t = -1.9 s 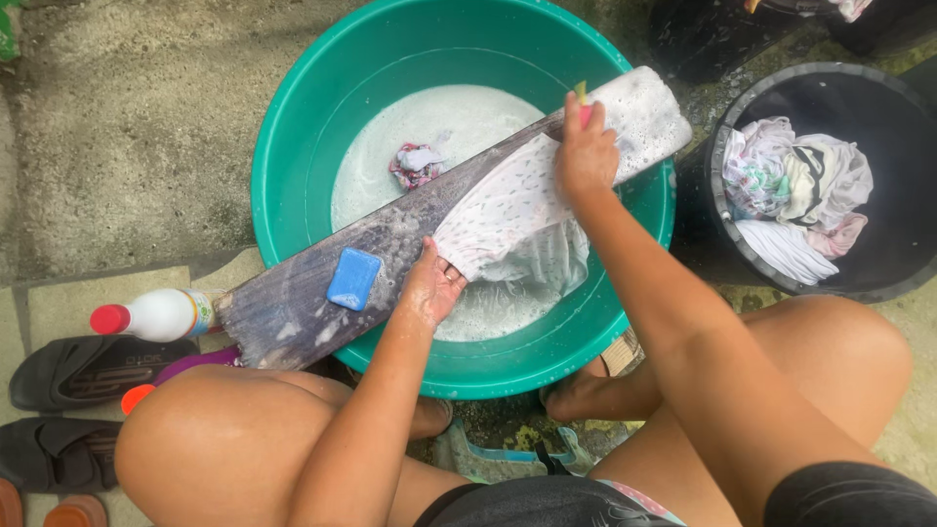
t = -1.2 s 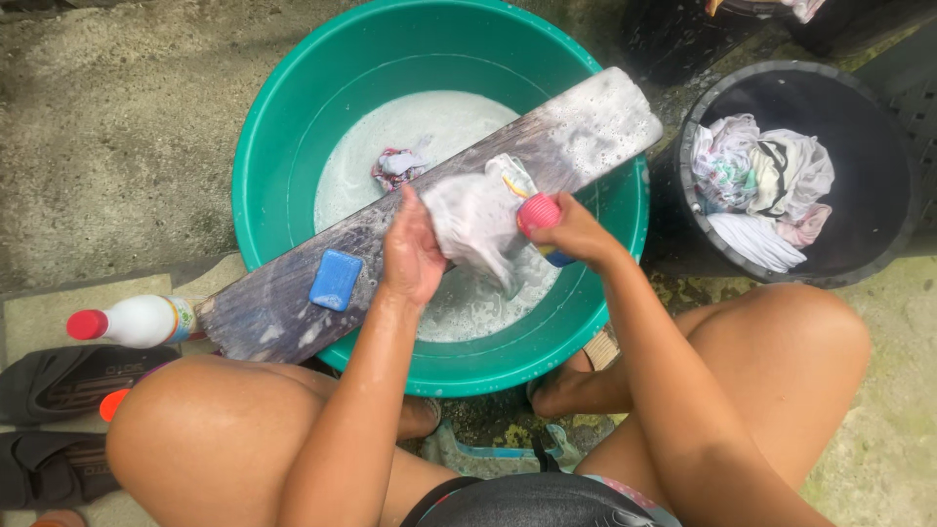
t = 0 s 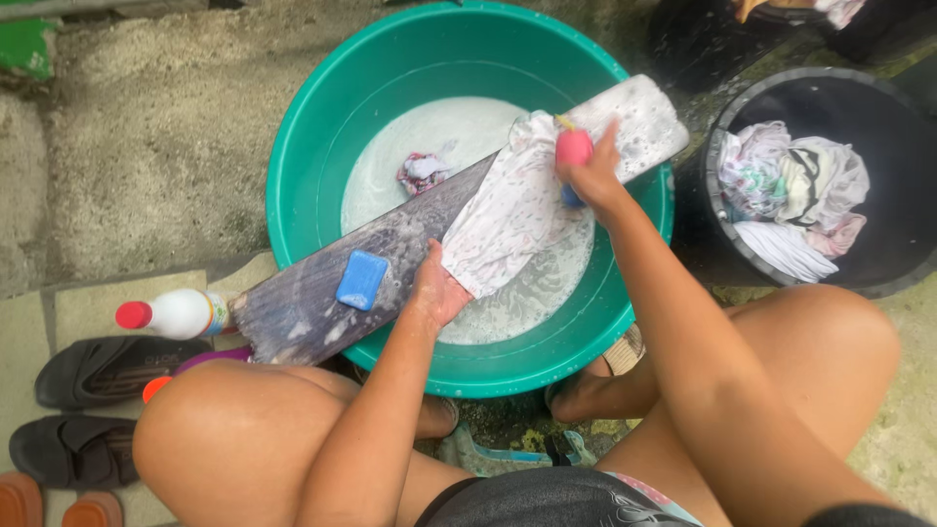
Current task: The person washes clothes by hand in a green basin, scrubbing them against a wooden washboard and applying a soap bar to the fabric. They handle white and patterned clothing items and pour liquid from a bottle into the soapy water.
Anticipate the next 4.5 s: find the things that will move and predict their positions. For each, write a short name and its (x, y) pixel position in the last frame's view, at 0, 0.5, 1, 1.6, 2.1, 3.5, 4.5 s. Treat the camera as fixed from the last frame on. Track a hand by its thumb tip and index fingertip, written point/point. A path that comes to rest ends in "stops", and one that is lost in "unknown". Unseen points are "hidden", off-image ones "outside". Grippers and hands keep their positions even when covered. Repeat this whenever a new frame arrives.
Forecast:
red, yellow and blue scrubbing sponge: (574, 161) (713, 216) (448, 233) (537, 119) (618, 165) (594, 159) (674, 215)
white speckled underwear: (505, 212) (537, 242) (516, 193) (495, 211) (506, 214) (491, 207) (581, 264)
left hand: (432, 231)/(477, 232) (455, 210)/(519, 200) (414, 241)/(445, 229) (417, 247)/(449, 241) (458, 210)/(497, 206) (412, 237)/(443, 228) (646, 315)/(620, 321)
right hand: (554, 167)/(603, 119) (682, 215)/(678, 193) (450, 227)/(443, 199) (518, 138)/(528, 107) (600, 170)/(598, 152) (563, 174)/(567, 155) (542, 242)/(523, 238)

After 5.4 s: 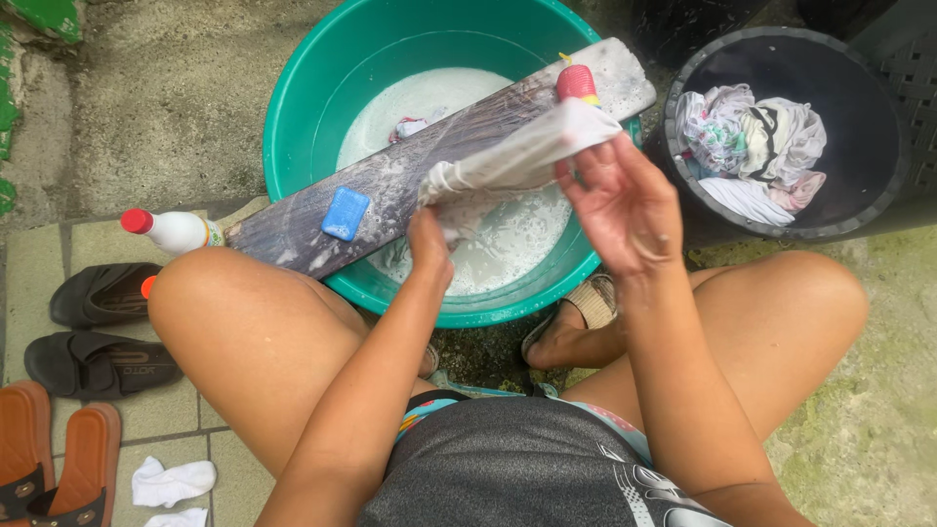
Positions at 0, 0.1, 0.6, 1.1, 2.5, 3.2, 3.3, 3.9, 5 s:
white speckled underwear: (515, 158) (528, 170) (534, 175) (478, 199) (488, 188) (490, 167) (486, 171) (512, 217) (488, 221)
left hand: (437, 209)/(434, 194) (433, 207)/(423, 195) (478, 224)/(467, 212) (486, 198)/(500, 181) (442, 138)/(492, 140) (424, 115)/(496, 127) (423, 109)/(497, 121) (490, 161)/(518, 167) (499, 181)/(508, 205)
right hand: (621, 144)/(590, 119) (644, 143)/(614, 128) (610, 161)/(606, 140) (512, 205)/(513, 192) (495, 171)/(496, 156) (573, 123)/(554, 142) (531, 164)/(520, 145) (481, 157)/(488, 193) (518, 171)/(528, 193)

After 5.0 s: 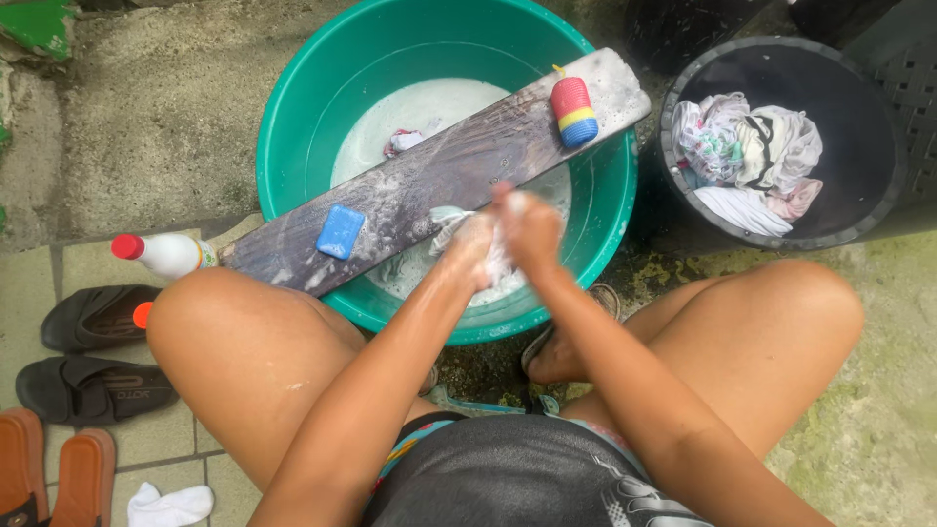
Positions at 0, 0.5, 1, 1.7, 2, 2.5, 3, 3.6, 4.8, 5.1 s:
red, yellow and blue scrubbing sponge: (574, 111) (558, 110) (525, 109) (561, 119) (573, 114) (584, 115) stops
white speckled underwear: (486, 239) (477, 186) (469, 194) (475, 191) (477, 188) (477, 226) (524, 269) (522, 260) (511, 209) (506, 216)
left hand: (495, 199)/(506, 223) (410, 205)/(430, 201) (395, 214)/(424, 211) (394, 217)/(420, 215) (400, 207)/(424, 207) (478, 213)/(478, 219) (509, 218)/(518, 242) (548, 288)/(533, 284) (437, 156)/(502, 171) (395, 140)/(490, 150)
right hand: (515, 189)/(525, 209) (544, 126)/(554, 84) (494, 142)/(502, 125) (539, 145)/(540, 115) (531, 140)/(531, 106) (505, 188)/(513, 176) (496, 187)/(481, 202) (474, 201)/(495, 229) (573, 180)/(570, 190) (593, 183)/(560, 145)

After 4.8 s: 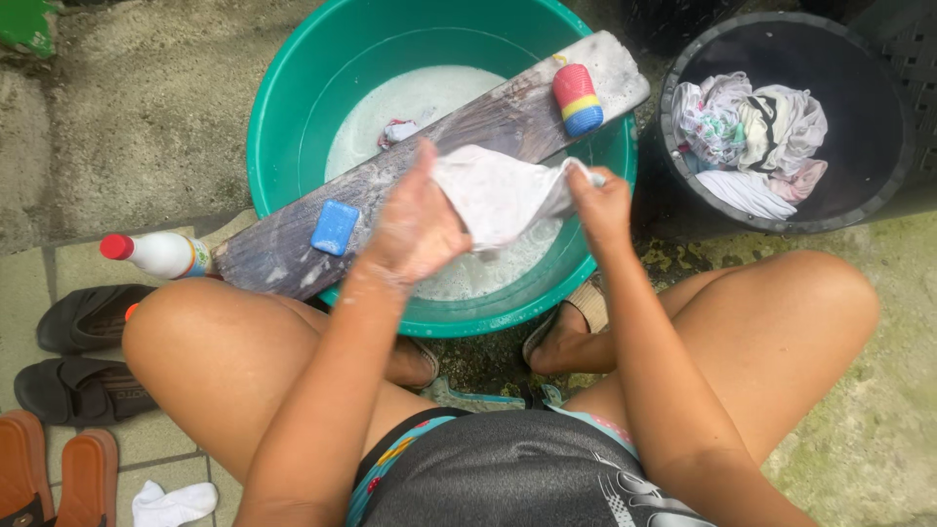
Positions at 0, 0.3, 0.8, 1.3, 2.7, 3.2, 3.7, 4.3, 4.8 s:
white speckled underwear: (501, 195) (492, 203) (505, 257) (494, 241) (480, 243) (507, 233) (528, 211) (502, 188) (663, 146)
left hand: (419, 143)/(489, 156) (373, 127)/(475, 135) (494, 207)/(505, 212) (450, 236)/(465, 245) (475, 224)/(462, 237) (509, 215)/(504, 206) (509, 231)/(496, 211) (494, 165)/(495, 175) (579, 154)/(577, 130)
right hand: (566, 164)/(563, 175) (580, 169)/(548, 129) (467, 181)/(473, 197) (545, 196)/(562, 182) (487, 207)/(492, 225) (509, 245)/(523, 243) (563, 181)/(560, 189) (520, 159)/(507, 171) (723, 157)/(679, 133)

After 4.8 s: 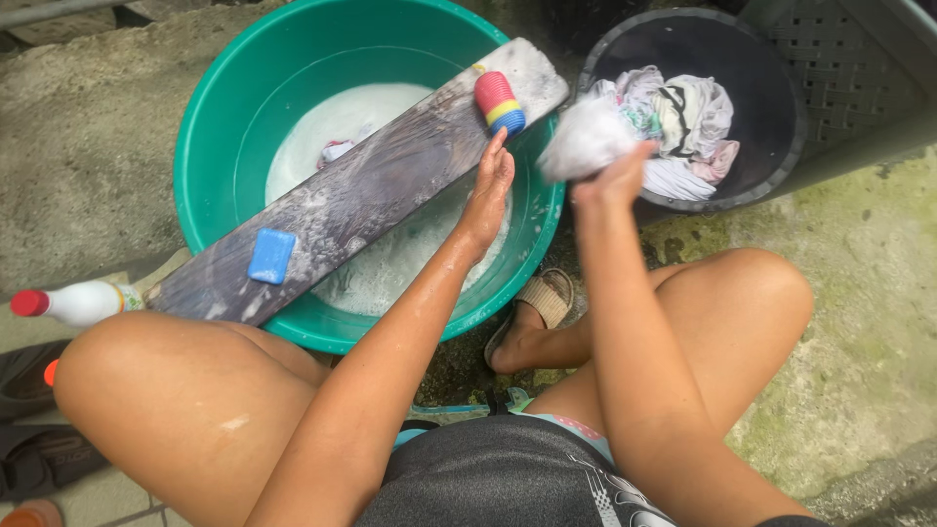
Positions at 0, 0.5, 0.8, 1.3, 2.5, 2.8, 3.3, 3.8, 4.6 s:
white speckled underwear: (589, 139) (658, 136) stops
pink-trimmed patterned underwear: (337, 152) (337, 152) (337, 152) (337, 152) (396, 293) (397, 250) (425, 251) (426, 214) (390, 220)
left hand: (502, 157)/(501, 134) (374, 239)/(376, 248) (354, 242)/(355, 250) (350, 253)/(328, 255) (409, 314)/(398, 287) (392, 249)/(395, 254) (411, 206)/(431, 223) (428, 219)/(414, 180) (342, 174)/(337, 173)
right hand: (641, 143)/(600, 125) (460, 252)/(473, 250) (439, 316)/(445, 308) (432, 248)/(440, 238) (409, 309)/(409, 293) (409, 242)/(424, 243) (422, 192)/(433, 214) (411, 182)/(412, 189) (427, 187)/(433, 188)

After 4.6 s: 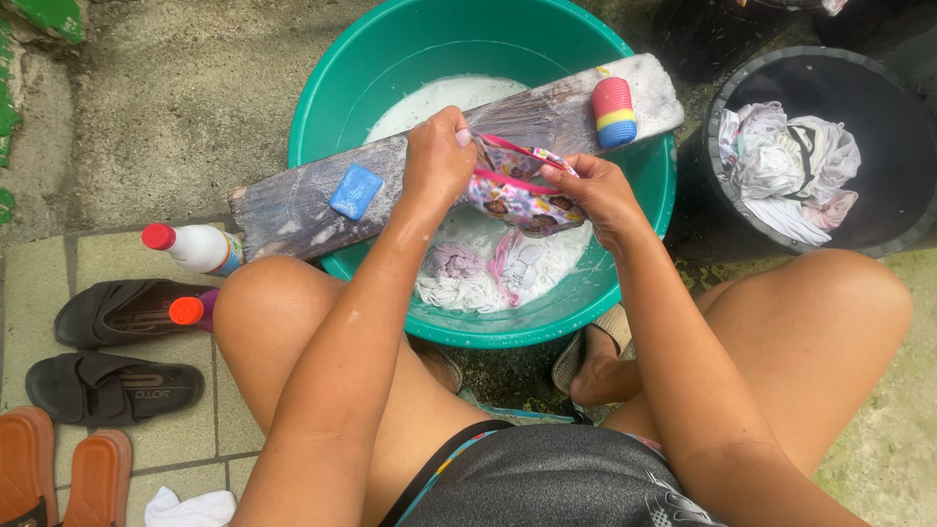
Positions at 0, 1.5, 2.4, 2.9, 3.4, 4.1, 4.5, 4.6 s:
red, yellow and blue scrubbing sponge: (613, 111) (613, 111) (613, 111) (613, 111) (518, 114) (470, 137) (503, 144) (480, 183)
pink-trimmed patterned underwear: (521, 187) (556, 190) (519, 201) (517, 166) (484, 177) (494, 192) (486, 190) (517, 172)
left hand: (475, 141)/(469, 139) (519, 153)/(543, 166) (509, 170)/(555, 196) (478, 151)/(509, 143) (444, 165)/(448, 178) (446, 194)/(446, 198) (454, 199)/(452, 199) (454, 201)/(452, 198)
right hand: (551, 166)/(552, 169) (568, 144)/(561, 152) (530, 151)/(520, 142) (542, 146)/(547, 162) (502, 134)/(506, 113) (470, 156)/(466, 110) (483, 178)/(479, 150) (482, 184)/(478, 160)

